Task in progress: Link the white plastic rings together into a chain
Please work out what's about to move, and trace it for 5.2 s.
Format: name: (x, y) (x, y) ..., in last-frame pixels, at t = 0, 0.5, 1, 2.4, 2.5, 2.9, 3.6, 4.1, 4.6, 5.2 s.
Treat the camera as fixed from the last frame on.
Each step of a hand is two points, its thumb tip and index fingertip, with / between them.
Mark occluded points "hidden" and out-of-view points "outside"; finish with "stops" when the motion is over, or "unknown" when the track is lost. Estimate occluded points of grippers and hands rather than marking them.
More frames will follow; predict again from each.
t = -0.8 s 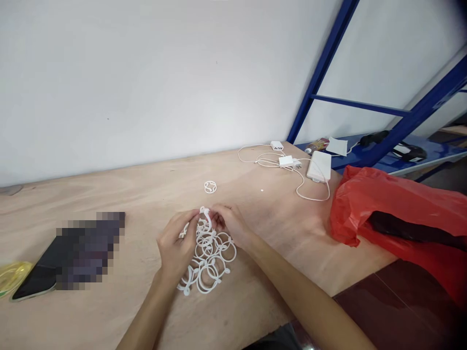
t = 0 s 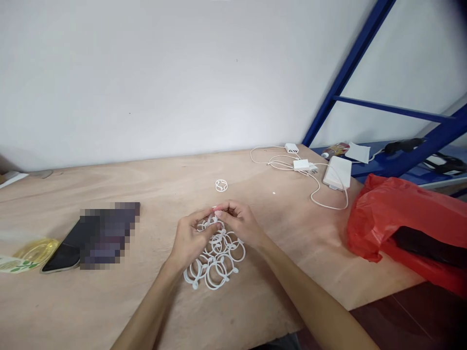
small white plastic ring: (221, 185) (221, 183) (226, 190) (194, 181) (194, 181) (194, 181) (194, 181) (194, 181) (195, 182) (213, 212)
small white plastic ring: (221, 187) (221, 188) (222, 201) (224, 196) (222, 198) (213, 209) (217, 219) (217, 220) (215, 214) hidden
left hand: (221, 223)/(221, 209) (208, 213)/(206, 209) (203, 208)/(208, 206) (215, 189)/(213, 184) (226, 201)/(223, 191) (220, 218)/(215, 202) (229, 228)/(228, 224) (222, 224)/(221, 215) (199, 187)/(202, 186) (214, 213)/(214, 212)
right hand: (216, 213)/(215, 212) (225, 195)/(220, 193) (230, 188)/(235, 197) (225, 201)/(225, 202) (221, 204)/(222, 204) (217, 207)/(216, 201) (217, 209)/(221, 217) (216, 210)/(218, 218) (216, 211)/(213, 209) (214, 209)/(210, 210)

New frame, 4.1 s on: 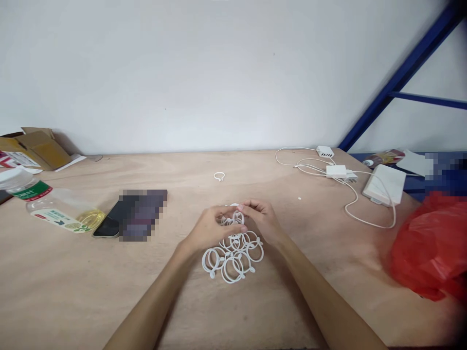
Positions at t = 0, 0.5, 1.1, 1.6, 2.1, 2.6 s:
small white plastic ring: (219, 176) (218, 177) (236, 208) (233, 209) (232, 211) (229, 213)
left hand: (242, 221)/(241, 212) (220, 182)/(222, 182) (235, 209)/(235, 208) (238, 216)/(240, 207) (235, 218)/(240, 207) (229, 220)/(228, 204)
right hand: (238, 206)/(238, 214) (237, 207)/(233, 206) (235, 205)/(231, 206) (235, 204)/(233, 209) (236, 208)/(235, 214) (235, 207)/(229, 206)

